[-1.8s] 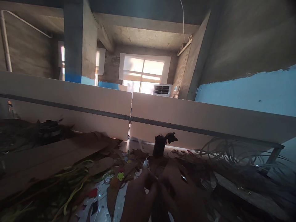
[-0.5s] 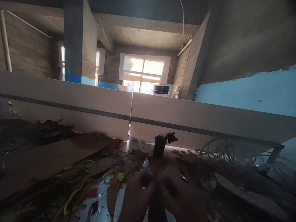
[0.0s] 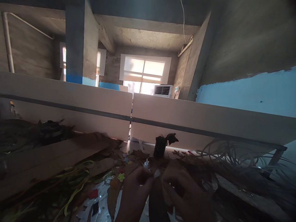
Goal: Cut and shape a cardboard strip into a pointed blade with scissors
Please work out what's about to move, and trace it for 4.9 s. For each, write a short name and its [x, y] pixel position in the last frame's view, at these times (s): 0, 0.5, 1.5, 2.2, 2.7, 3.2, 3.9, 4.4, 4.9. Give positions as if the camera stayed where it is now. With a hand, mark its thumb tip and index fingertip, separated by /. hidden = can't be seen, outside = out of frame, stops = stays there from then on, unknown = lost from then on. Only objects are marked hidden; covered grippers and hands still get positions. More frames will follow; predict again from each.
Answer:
left hand: [150, 179]/[156, 182] [154, 184]/[159, 187] [154, 185]/[162, 187] [153, 185]/[160, 186] [154, 184]/[160, 170] [154, 188]/[165, 175] [159, 185]/[169, 177] [158, 185]/[167, 180] [157, 187]/[164, 186]
right hand: [165, 182]/[164, 187] [162, 182]/[166, 189] [168, 179]/[169, 185] [165, 181]/[168, 187] [163, 184]/[162, 185] [163, 184]/[164, 188] [166, 182]/[166, 186] [176, 176]/[177, 181] [171, 178]/[171, 178]

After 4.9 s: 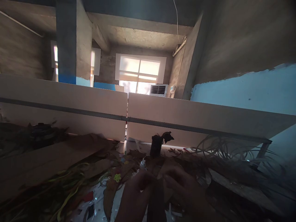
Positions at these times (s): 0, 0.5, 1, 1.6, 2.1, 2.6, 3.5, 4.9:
pointed cardboard strip: [156, 200] [157, 201] [154, 201] [150, 201] [149, 199] [150, 196] [149, 196] [150, 198]
left hand: [151, 186]/[159, 185] [154, 183]/[160, 184] [154, 184]/[157, 189] [160, 185]/[164, 187] [156, 180]/[159, 181] [150, 183]/[157, 174] [152, 184]/[158, 174] [157, 182]/[159, 179]
right hand: [166, 176]/[166, 176] [163, 179]/[164, 184] [160, 181]/[158, 184] [159, 182]/[158, 184] [160, 180]/[158, 181] [158, 179]/[156, 180] [157, 178]/[157, 182] [159, 180]/[158, 184]

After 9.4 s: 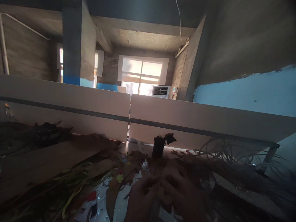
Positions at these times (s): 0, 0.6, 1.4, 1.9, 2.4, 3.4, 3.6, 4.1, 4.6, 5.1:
left hand: [160, 183]/[164, 181] [159, 184]/[165, 175] [158, 182]/[165, 178] [158, 184]/[164, 179] [156, 184]/[164, 178] [158, 185]/[164, 185] [158, 183]/[163, 184] [157, 185]/[163, 184] [158, 184]/[163, 184] [160, 183]/[162, 180]

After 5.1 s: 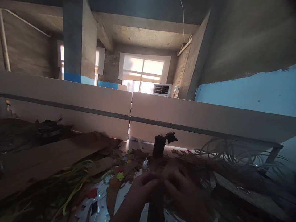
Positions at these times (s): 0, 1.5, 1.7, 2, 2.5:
pointed cardboard strip: [157, 201] [154, 202] [154, 205] [153, 213] [136, 194]
left hand: [161, 182]/[164, 180] [165, 186]/[164, 188] [161, 181]/[163, 185] [162, 186]/[165, 188] [125, 155]/[130, 152]
right hand: [165, 178]/[168, 185] [164, 179]/[165, 184] [165, 179]/[167, 186] [169, 172]/[166, 181] [150, 195]/[146, 197]

